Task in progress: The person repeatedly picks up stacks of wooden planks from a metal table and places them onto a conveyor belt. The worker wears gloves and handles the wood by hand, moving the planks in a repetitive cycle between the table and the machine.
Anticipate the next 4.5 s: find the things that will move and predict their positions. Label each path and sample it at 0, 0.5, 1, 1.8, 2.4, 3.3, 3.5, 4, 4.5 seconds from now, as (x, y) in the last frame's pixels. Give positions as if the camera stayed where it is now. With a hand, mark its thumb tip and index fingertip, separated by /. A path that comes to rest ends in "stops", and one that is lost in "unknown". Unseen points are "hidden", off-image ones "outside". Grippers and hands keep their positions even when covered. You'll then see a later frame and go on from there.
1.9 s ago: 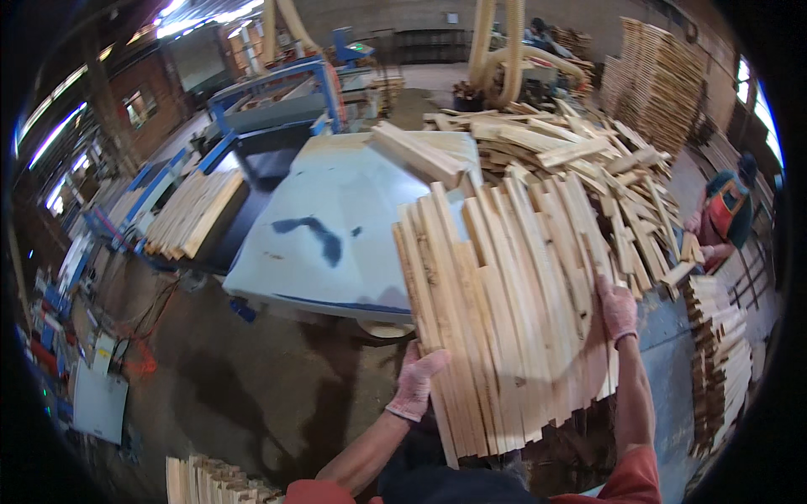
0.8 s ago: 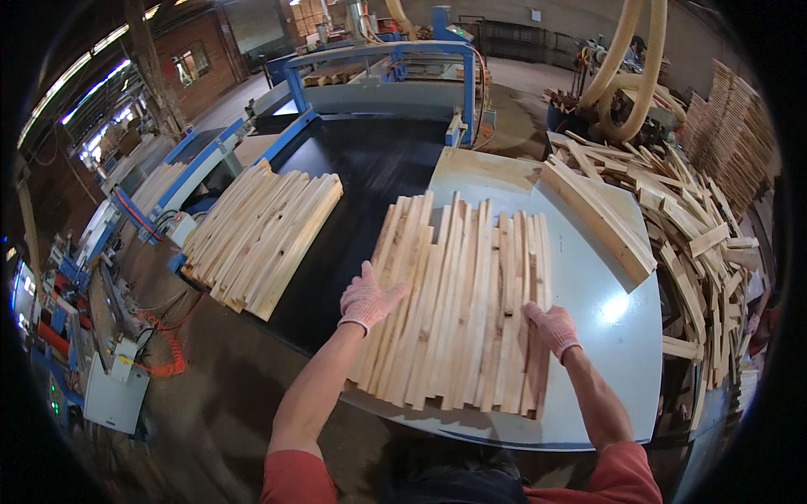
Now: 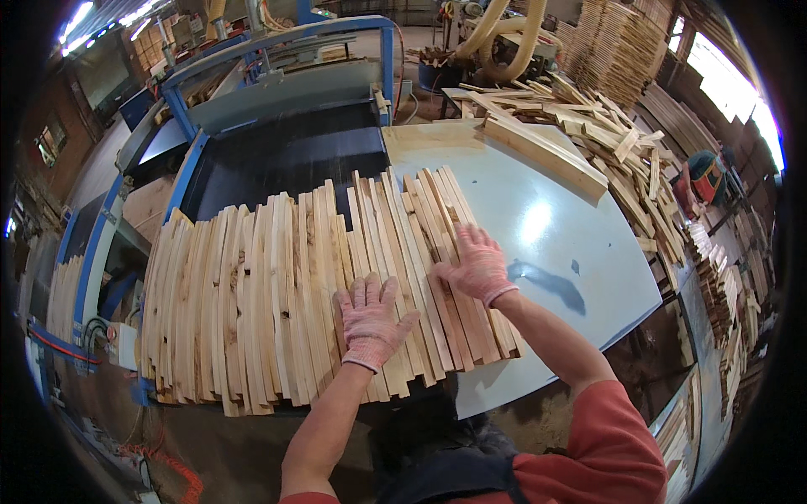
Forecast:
bundle of narrow knotty wooden planks: (416, 277) (434, 269) (488, 266) (486, 259) (486, 259) (481, 261) (474, 263) (546, 253) (562, 243)
left hand: (414, 314)/(388, 278) (404, 315)/(381, 279) (401, 316)/(373, 279) (197, 355)/(172, 336) (129, 354)/(110, 345) (438, 300)/(413, 272) (469, 290)/(443, 265) (551, 289)/(519, 264) (566, 284)/(534, 259)
right hand: (441, 265)/(462, 226) (411, 248)/(416, 222) (447, 242)/(455, 214) (415, 265)/(419, 257) (404, 280)/(416, 270) (520, 288)/(540, 270) (520, 303)/(526, 286) (581, 285)/(576, 279) (587, 213)/(595, 199)

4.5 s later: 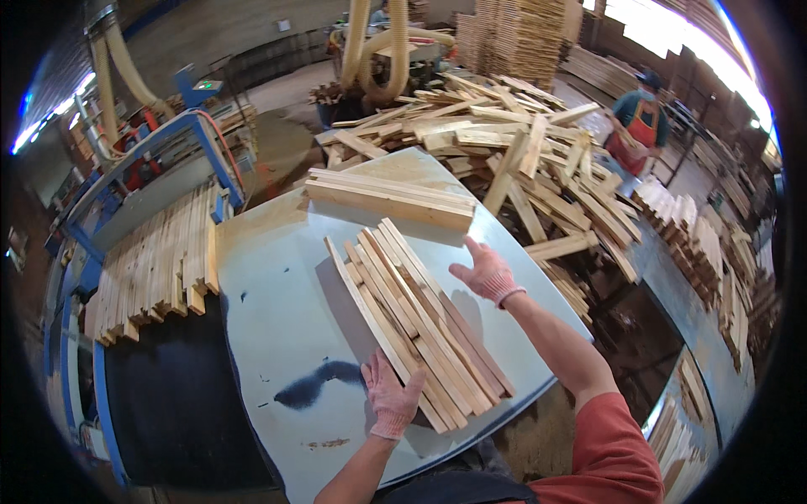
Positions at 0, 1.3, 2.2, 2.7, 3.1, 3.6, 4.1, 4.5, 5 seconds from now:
bundle of narrow knotty wooden planks: (416, 321) (450, 297) (445, 290) (445, 290) (445, 290) (445, 290) (445, 290) hidden hidden
small bunch of pale wooden planks: (391, 199) (394, 194) (258, 371) (267, 370) (294, 365) (365, 311) hidden hidden hidden
left hand: (424, 374)/(379, 350) (448, 313)/(403, 296) (268, 392)/(256, 371) (281, 392)/(249, 361) (323, 386)/(275, 357) (394, 323)/(351, 297) (375, 317)/(379, 291) (597, 427)/(602, 400) outside
right hand: (453, 269)/(469, 241) (468, 253)/(479, 193) (276, 441)/(279, 402) outside/(390, 480) outside outside/(520, 499) (504, 489)/(513, 478) outside unknown

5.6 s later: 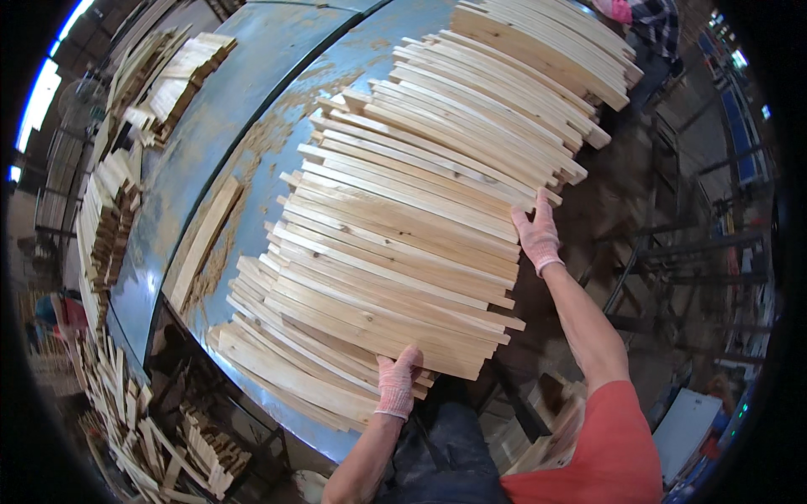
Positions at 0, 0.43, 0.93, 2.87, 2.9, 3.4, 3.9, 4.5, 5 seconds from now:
wide bundle of pale wooden planks: (359, 309) (341, 332) (350, 337) (357, 330) (356, 329) (342, 338) (346, 341) (346, 341) (339, 343)
left hand: (413, 348)/(398, 345) (425, 346)/(407, 346) (350, 389)/(305, 401) (303, 394)/(288, 391) (303, 396)/(283, 394) (415, 387)/(400, 372) (355, 372)/(321, 366) (282, 408)/(284, 388) (291, 411)/(307, 397)
right hand: (515, 209)/(543, 190) (519, 224)/(545, 202) (513, 308)/(522, 286) (512, 326)/(546, 299) (512, 319)/(546, 292) (492, 350)/(507, 326) (362, 342)/(389, 323) (376, 370)/(395, 339) (446, 359)/(466, 338)

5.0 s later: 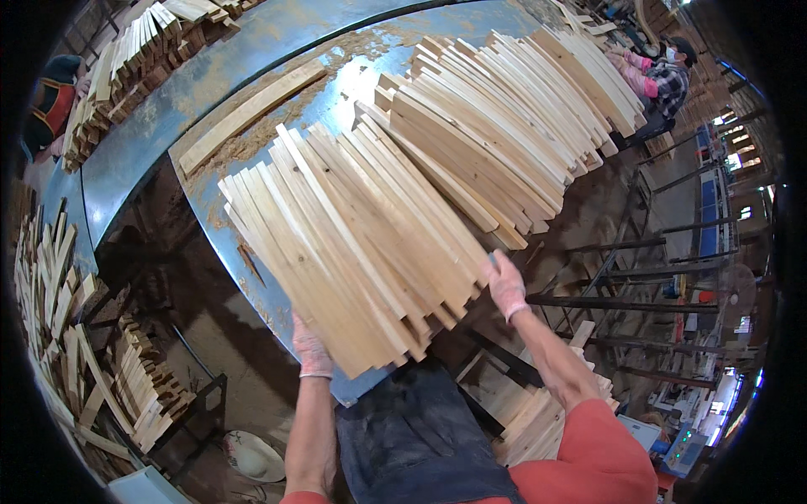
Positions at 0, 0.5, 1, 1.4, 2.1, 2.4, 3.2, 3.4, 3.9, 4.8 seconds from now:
wide bundle of pale wooden planks: (359, 246) (334, 248) (320, 282) (317, 343) (227, 472) outside outside outside outside hidden
left hand: (295, 307)/(312, 298) (238, 287)/(258, 277) (253, 321)/(275, 309) (279, 383)/(295, 373) (247, 503)/(243, 476) outside outside outside outside unknown
right hand: (484, 263)/(497, 252) (431, 223)/(435, 205) (407, 257)/(402, 247) (400, 312)/(393, 292) (280, 374)/(272, 350) (204, 503)/(200, 493) outside outside outside outside

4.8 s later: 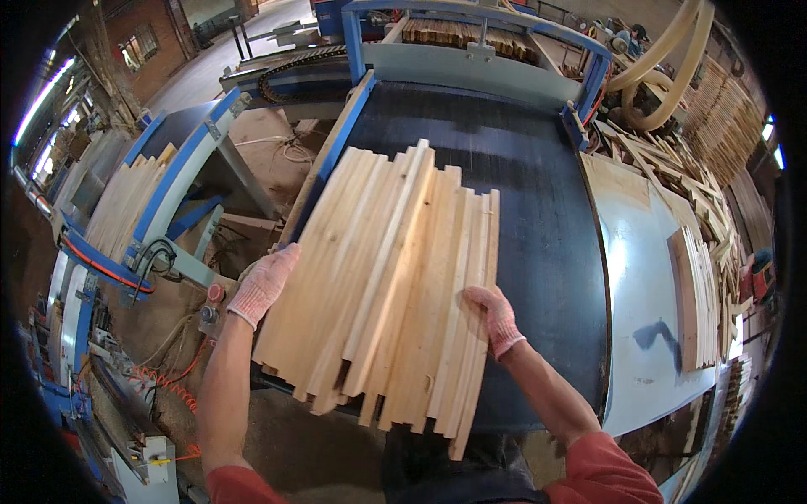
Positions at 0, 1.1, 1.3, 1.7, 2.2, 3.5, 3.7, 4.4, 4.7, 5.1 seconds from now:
bundle of narrow knotty wooden planks: (702, 296) (702, 296) (702, 296) (702, 296) (702, 296) (693, 303) (684, 306) (598, 306) (598, 305) (586, 307)
small bunch of pale wooden planks: (687, 299) (687, 299) (687, 299) (687, 299) (687, 299) (666, 304) (655, 306) (550, 290) (544, 290) (539, 297)
wide bundle of pale wooden planks: (385, 290) (364, 278) (359, 278) (429, 281) (418, 291) (378, 276) stops
left hand: (295, 249)/(298, 267) (300, 244)/(298, 251) (299, 257)/(297, 258) (493, 316)/(439, 298) (509, 344)/(485, 307) (651, 352)/(651, 324) (658, 349)/(653, 317) (569, 366)/(551, 329) (553, 377)/(545, 341) (517, 427)/(515, 379)
right hand: (470, 292)/(468, 283) (339, 268)/(378, 264) (339, 281)/(385, 266) (519, 314)/(541, 274) (530, 332)/(543, 308) (706, 293)/(704, 307) (695, 299)/(694, 312) (607, 315)/(615, 306) (599, 312)/(607, 302) (596, 308)/(605, 297)

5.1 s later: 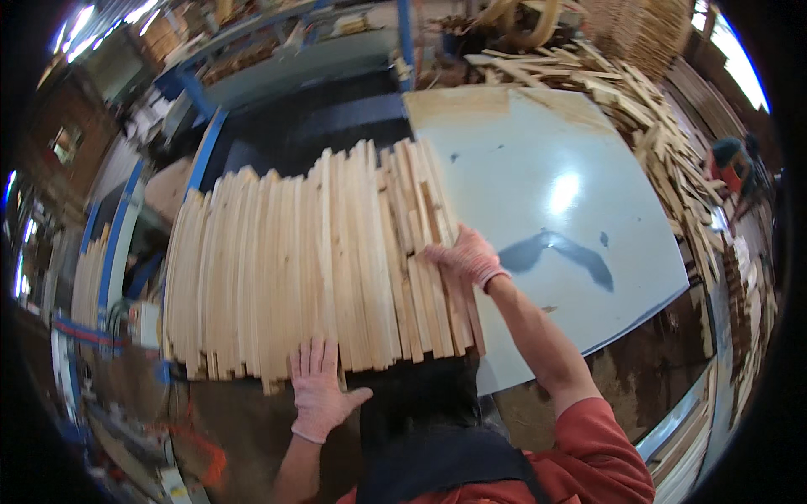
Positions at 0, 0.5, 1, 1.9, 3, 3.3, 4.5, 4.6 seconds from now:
bundle of narrow knotty wooden planks: (422, 252) (423, 248) (420, 243) (423, 244) (391, 252) (398, 248) (421, 243) (421, 243)
small bunch of pale wooden planks: (362, 256) (362, 256) (362, 256) (362, 256) (338, 251) stops
single yellowish wooden plank: (325, 258) (325, 258) (320, 270) (317, 274) (275, 346) (314, 325) (533, 277) (531, 287)
left hand: (365, 390)/(332, 341) (347, 389)/(296, 367) (345, 377)/(308, 386) (333, 322)/(288, 311) (296, 415)/(285, 394) (343, 388)/(328, 366) (150, 325)/(130, 319) (147, 321)/(126, 313)
right hand: (432, 250)/(456, 233) (434, 248)/(459, 227) (434, 252)/(457, 226) (435, 252)/(456, 224) (411, 233)/(434, 238) (427, 241)/(451, 205) (532, 262)/(518, 258) (529, 269)/(520, 268)

